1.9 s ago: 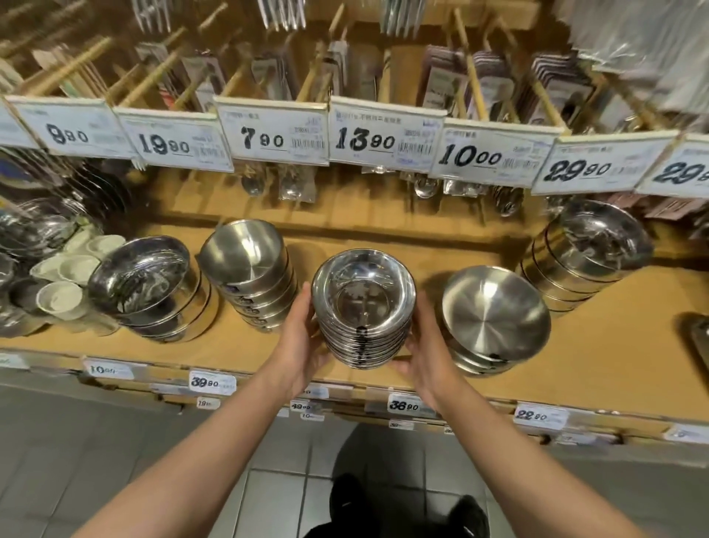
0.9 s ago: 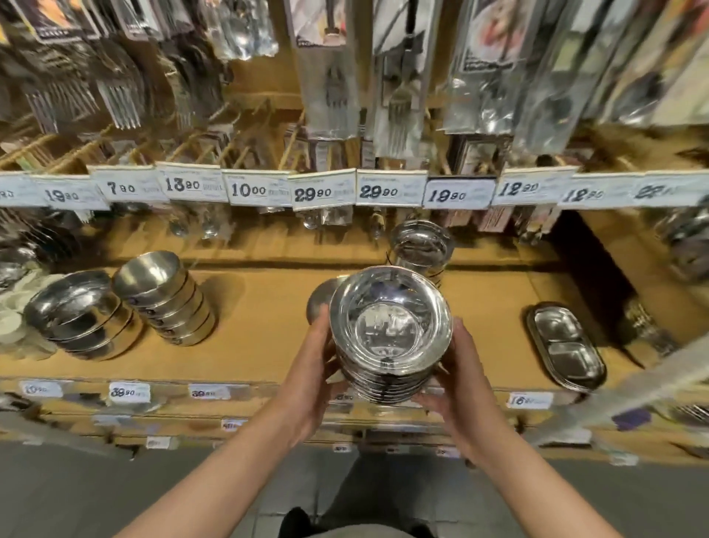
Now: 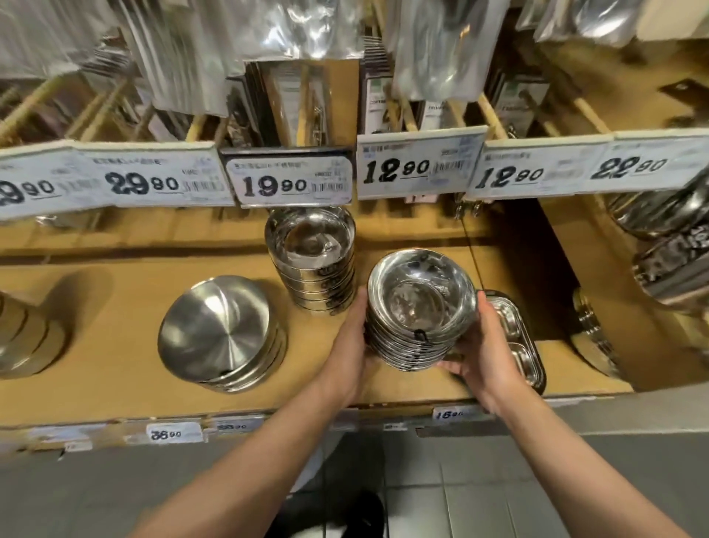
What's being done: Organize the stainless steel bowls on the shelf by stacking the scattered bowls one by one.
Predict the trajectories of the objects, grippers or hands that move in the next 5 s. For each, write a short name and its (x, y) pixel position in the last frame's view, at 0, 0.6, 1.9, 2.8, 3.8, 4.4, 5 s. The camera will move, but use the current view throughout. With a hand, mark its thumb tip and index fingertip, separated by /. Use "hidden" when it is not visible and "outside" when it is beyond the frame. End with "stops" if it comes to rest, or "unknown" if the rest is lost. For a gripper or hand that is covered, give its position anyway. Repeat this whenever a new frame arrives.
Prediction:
stack of three wide brushed steel bowls: (222, 334) (222, 334) (173, 328) (81, 326) stops
stack of five small brushed steel bowls: (24, 335) (24, 335) (24, 335) (24, 335) (24, 335) (15, 309) outside
left hand: (365, 290)/(397, 286) (365, 297)/(378, 292) (121, 309)/(127, 338) (28, 333)/(51, 326) outside outside outside
right hand: (475, 289)/(438, 290) (478, 293)/(449, 289) (222, 302)/(206, 306) (126, 297)/(111, 303) outside/(16, 349) outside outside

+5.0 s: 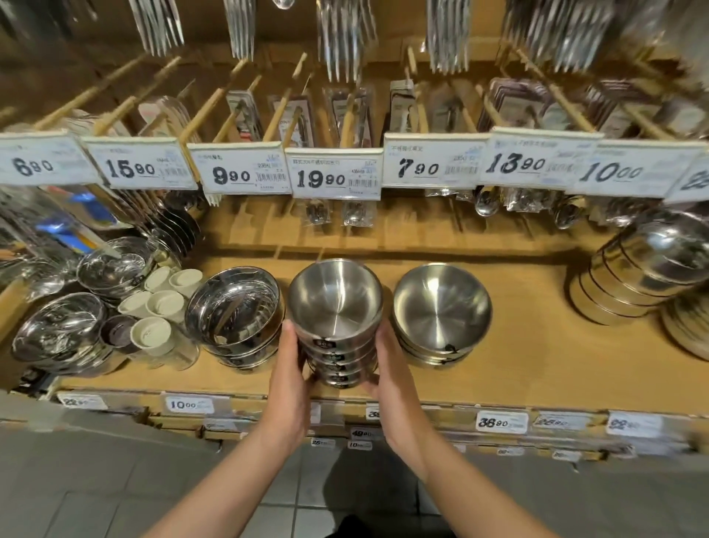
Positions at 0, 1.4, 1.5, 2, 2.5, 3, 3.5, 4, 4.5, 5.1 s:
stack of three wide brushed steel bowls: (441, 313) (441, 313) (441, 313) (441, 313) (441, 313) (429, 308) (358, 309) stops
stack of five small brushed steel bowls: (337, 319) (583, 332) (580, 328) (570, 324) (503, 346) stops
stack of three wide polished steel bowls: (236, 316) (236, 316) (236, 316) (236, 316) (236, 316) (236, 316) (236, 316) (236, 316) (243, 281) (242, 272)
left hand: (292, 315)/(315, 302) (557, 329)/(541, 318) (555, 326)/(533, 317) (539, 326)/(540, 312) (415, 375)/(431, 380) (395, 309)/(407, 313) (314, 315)/(335, 312) (238, 373)/(211, 337) (240, 321)/(228, 290) (240, 312)/(226, 285)
right hand: (374, 319)/(368, 293) (635, 341)/(584, 322) (632, 337)/(583, 317) (607, 339)/(576, 321) (530, 408)/(520, 397) (475, 321)/(462, 304) (405, 319)/(392, 331) (276, 377)/(293, 330) (250, 319)/(271, 277) (255, 309)/(281, 264)

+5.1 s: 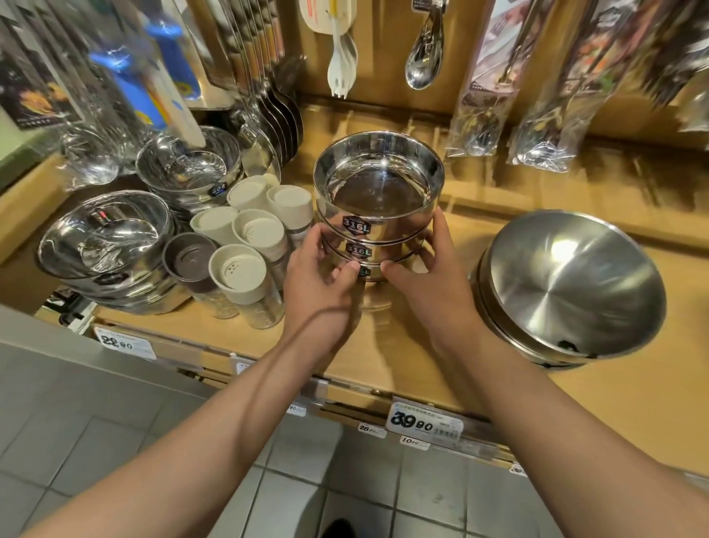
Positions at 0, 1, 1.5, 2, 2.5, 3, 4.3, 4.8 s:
stack of three wide brushed steel bowls: (567, 288) (562, 289) (529, 240) (520, 223) (529, 228) (536, 230) (541, 239) (548, 239)
left hand: (354, 263)/(344, 218) (486, 302)/(505, 281) (469, 230)/(500, 237) (466, 205)/(492, 217) (483, 208)/(500, 212) (484, 204)/(489, 200) (483, 231)/(479, 207) (458, 259)/(464, 257)
right hand: (380, 262)/(425, 202) (649, 342)/(636, 317) (605, 245)/(581, 246) (593, 222)/(576, 227) (604, 225)/(577, 224) (614, 225)/(587, 220) (618, 249)/(582, 235) (631, 254)/(597, 243)

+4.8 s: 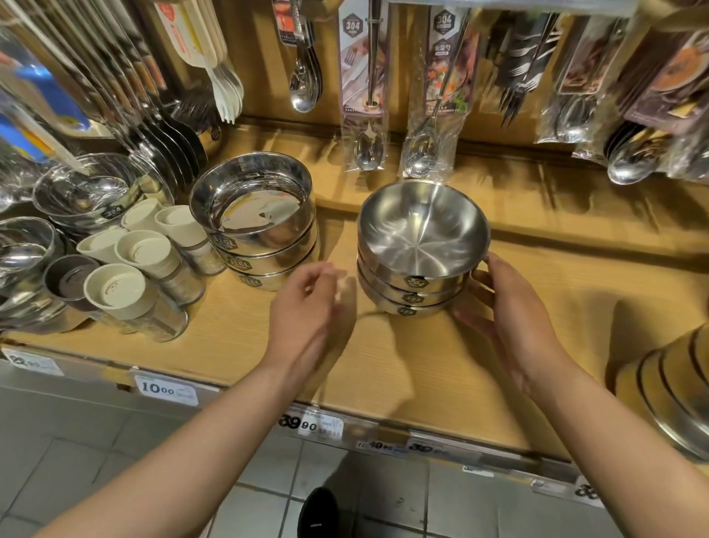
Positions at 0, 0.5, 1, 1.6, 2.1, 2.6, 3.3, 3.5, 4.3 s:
stack of three wide brushed steel bowls: (421, 246) (416, 244) (403, 239) stops
stack of five small brushed steel bowls: (667, 388) (667, 388) (667, 388) (667, 388) (667, 388) (667, 388) (704, 357) (702, 355) outside
left hand: (332, 269)/(340, 266) (279, 266)/(225, 251) (281, 290)/(232, 275) (454, 402)/(445, 376) (669, 443)/(660, 419) outside outside/(705, 370) (703, 454)/(697, 367) outside
right hand: (486, 257)/(460, 248) (425, 307)/(459, 247) (437, 331)/(475, 284) outside outside outside outside outside outside

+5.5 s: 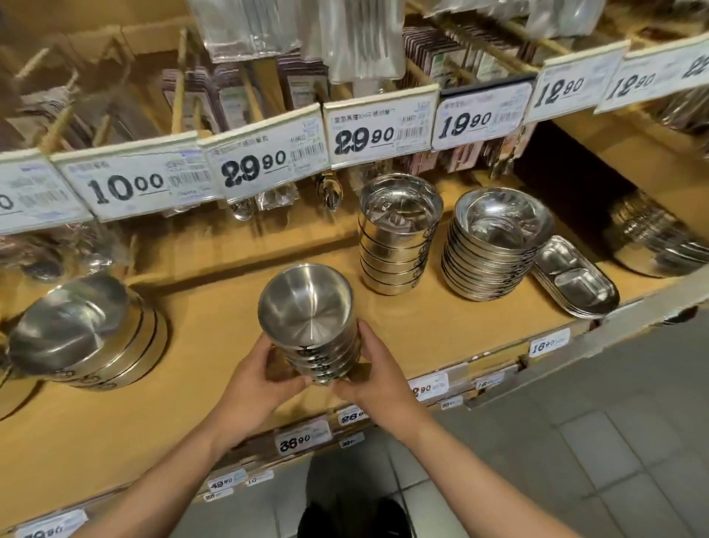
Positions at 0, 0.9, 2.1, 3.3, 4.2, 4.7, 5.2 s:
stack of five small brushed steel bowls: (310, 322) (440, 287) (420, 297) stops
stack of five small polished steel bowls: (398, 233) (398, 233) (395, 232) (360, 232) (302, 259) (266, 267) (238, 270)
left hand: (310, 383)/(299, 341) (418, 341)/(405, 290) (373, 296)/(373, 234) (331, 298)/(312, 248) (300, 327)/(296, 286) (266, 333)/(253, 295) (248, 334)/(231, 297)
right hand: (323, 383)/(335, 319) (432, 351)/(452, 295) (347, 310)/(395, 284) (341, 318)/(384, 289) (315, 335)/(332, 300) (284, 329)/(313, 273) (264, 329)/(264, 276)

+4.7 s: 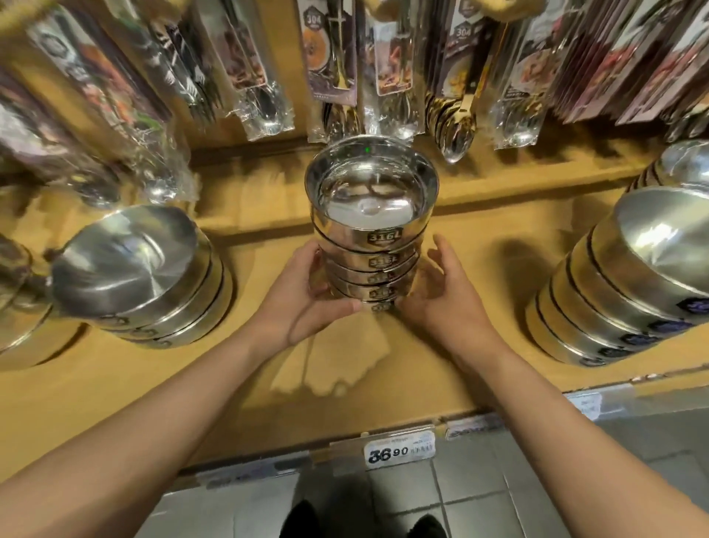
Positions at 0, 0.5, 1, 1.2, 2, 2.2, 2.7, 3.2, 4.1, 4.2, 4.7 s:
stack of many thin shiny steel bowls: (678, 166) (678, 166) (678, 166) (678, 166) (678, 166) (678, 166) (678, 166) (678, 166) (700, 208) (688, 203) (657, 183)
stack of five small brushed steel bowls: (626, 280) (626, 280) (626, 280) (626, 280) (668, 273) (629, 260) (521, 194) (516, 200) (509, 207) stops
stack of five small polished steel bowls: (371, 220) (337, 218) (325, 220) (316, 229) stops
left hand: (359, 306)/(345, 255) (335, 305)/(318, 255) (320, 305)/(303, 251) (324, 311)/(302, 247) (586, 365)/(572, 288) (570, 346)/(562, 274) (518, 270)/(481, 213) (517, 274)/(483, 212) (678, 283)/(634, 214) (671, 275)/(627, 209) (643, 251)/(601, 190)
right hand: (383, 305)/(420, 238) (358, 301)/(362, 233) (341, 304)/(346, 238) (349, 314)/(376, 247) (619, 373)/(625, 301) (596, 349)/(599, 280) (517, 276)/(507, 222) (511, 281)/(515, 227) (681, 287)/(690, 235) (673, 279)/(680, 223) (647, 255)/(653, 205)

